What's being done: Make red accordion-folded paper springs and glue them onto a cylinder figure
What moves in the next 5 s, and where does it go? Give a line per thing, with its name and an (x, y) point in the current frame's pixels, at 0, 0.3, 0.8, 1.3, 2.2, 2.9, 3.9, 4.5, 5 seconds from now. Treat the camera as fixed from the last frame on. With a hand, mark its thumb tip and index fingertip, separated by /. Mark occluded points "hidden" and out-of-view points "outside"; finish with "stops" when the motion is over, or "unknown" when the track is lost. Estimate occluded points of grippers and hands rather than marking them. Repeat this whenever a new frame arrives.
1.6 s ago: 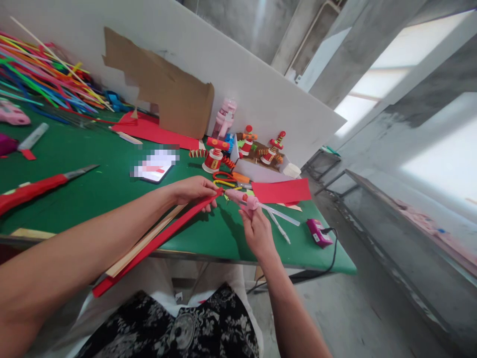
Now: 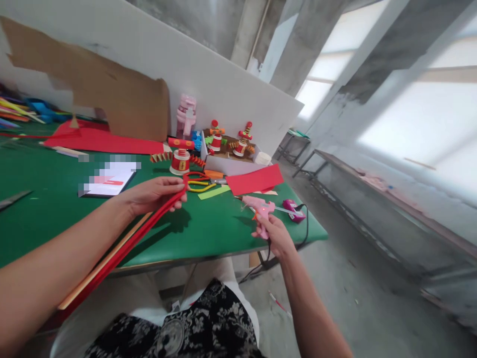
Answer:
pink hot glue gun: (261, 209) (287, 215) (278, 218) stops
long red paper strip: (123, 254) (139, 252) (64, 324) (7, 310) (136, 211) (135, 216) (124, 221) (129, 231) (130, 238)
long tan paper strip: (110, 256) (110, 256) (110, 256) (110, 256) (197, 176) (199, 179) (197, 135) (157, 184) (188, 199)
left hand: (190, 189)/(184, 190) (191, 191)/(187, 188) (131, 238)/(117, 244) (56, 220)/(56, 219) (175, 178)/(168, 182) (176, 183)/(168, 191) (159, 159)/(158, 161) (179, 174)/(172, 177) (183, 181)/(180, 184)
right hand: (255, 214)/(258, 220) (281, 213)/(285, 226) (280, 216)/(278, 232) (170, 194)/(165, 187) (187, 200)/(189, 190) (192, 201)/(198, 198) (222, 161)/(217, 163) (191, 189)/(198, 191) (192, 183)/(189, 194)

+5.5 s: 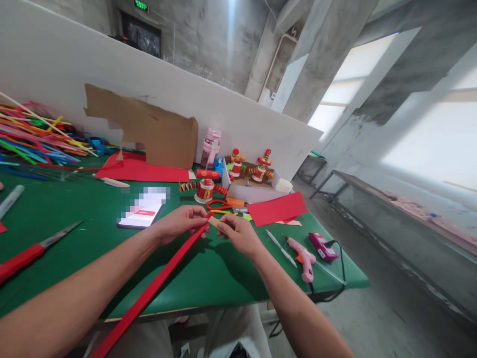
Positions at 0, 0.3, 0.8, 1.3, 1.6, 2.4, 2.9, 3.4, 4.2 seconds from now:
long red paper strip: (155, 285) (154, 289) (152, 291) (152, 292) (151, 292) (156, 286) (184, 270) (190, 276) (204, 281)
long tan paper strip: (221, 228) (217, 222) (215, 220) (214, 219) (214, 219) (245, 230) (229, 200) (248, 206) (246, 200)
left hand: (214, 220)/(208, 222) (215, 222)/(210, 222) (215, 222)/(213, 222) (214, 222)/(214, 221) (214, 223)/(215, 221) (210, 208)/(207, 213) (204, 198)/(201, 201) (209, 202)/(205, 207) (207, 204)/(202, 207)
right hand: (217, 223)/(219, 230) (212, 219)/(217, 228) (211, 217)/(216, 227) (211, 215)/(217, 226) (211, 216)/(218, 226) (207, 226)/(209, 230) (199, 202)/(200, 199) (206, 202)/(204, 203) (203, 204)/(203, 205)

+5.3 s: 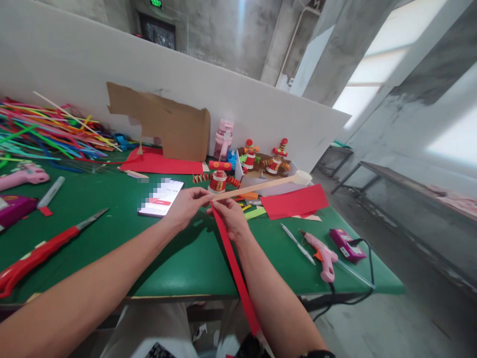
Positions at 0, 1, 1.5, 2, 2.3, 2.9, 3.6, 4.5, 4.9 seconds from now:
long red paper strip: (235, 266) (236, 267) (235, 268) (221, 273) (218, 272) (173, 227) (194, 142) (156, 163) (146, 168)
long tan paper strip: (256, 187) (257, 187) (254, 187) (256, 198) (261, 200) (263, 201) (257, 191) (257, 168) (242, 169)
left hand: (215, 195)/(212, 197) (220, 200)/(215, 204) (219, 197)/(213, 203) (214, 197)/(213, 198) (217, 206)/(222, 205) (218, 199)/(213, 200) (216, 196)/(208, 191) (218, 200)/(213, 201) (217, 197)/(215, 198)
right hand: (211, 200)/(213, 198) (214, 198)/(214, 199) (214, 199)/(214, 199) (219, 196)/(221, 199) (222, 195)/(222, 198) (218, 199)/(219, 201) (209, 200)/(212, 199) (215, 202)/(215, 202) (215, 200)/(214, 203)

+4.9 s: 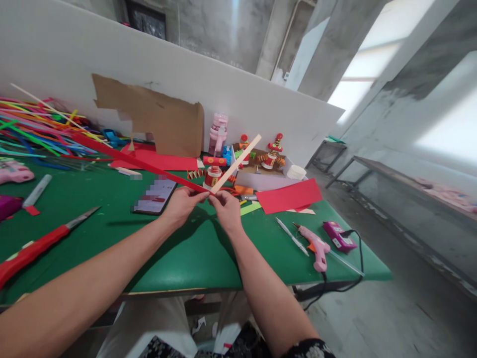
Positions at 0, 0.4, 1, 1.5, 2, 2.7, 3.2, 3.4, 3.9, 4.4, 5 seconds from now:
long red paper strip: (138, 164) (141, 163) (152, 161) (155, 160) (160, 158) (170, 157) (184, 159) (188, 158) (191, 157) (190, 163) (187, 166)
long tan paper strip: (236, 164) (235, 166) (242, 163) (246, 161) (251, 161) (250, 165) (250, 170) (242, 183) (248, 184) (254, 182) (262, 176)

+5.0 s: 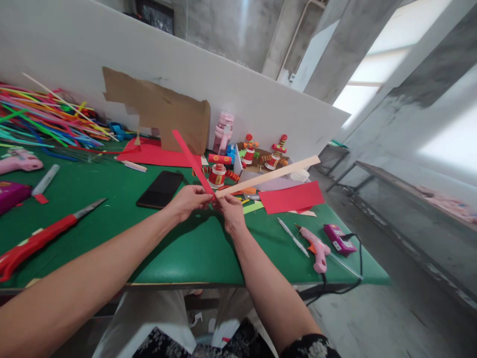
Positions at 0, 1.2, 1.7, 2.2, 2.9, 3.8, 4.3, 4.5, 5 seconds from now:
long red paper strip: (194, 163) (210, 170) (217, 173) (220, 176) (261, 175) (259, 193) (255, 192) (261, 191) (260, 185)
long tan paper strip: (267, 176) (137, 209) (121, 179) (123, 187) (194, 110) (200, 126) (207, 127) (198, 134) (195, 131)
left hand: (220, 197)/(211, 198) (227, 197)/(221, 194) (217, 188)/(213, 190) (220, 194)/(216, 196) (215, 184)/(210, 183) (218, 188)/(210, 191) (219, 190)/(212, 190) (219, 191)/(212, 193) (218, 189)/(211, 193)
right hand: (215, 191)/(214, 196) (225, 187)/(223, 189) (224, 179)/(210, 184) (219, 182)/(211, 184) (224, 186)/(224, 184) (217, 189)/(217, 193) (215, 191)/(215, 194) (213, 193)/(213, 195) (211, 192)/(211, 197)

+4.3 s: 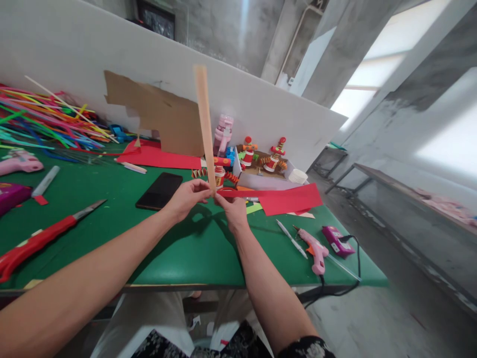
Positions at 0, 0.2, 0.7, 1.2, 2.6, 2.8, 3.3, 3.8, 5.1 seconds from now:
long red paper strip: (253, 194) (260, 193) (259, 186) (260, 185) (259, 192) (262, 188) (258, 193) (153, 225) (140, 193)
long tan paper strip: (206, 129) (198, 136) (195, 133) (190, 130) (207, 136) (203, 138) (210, 141) (212, 141) (236, 138)

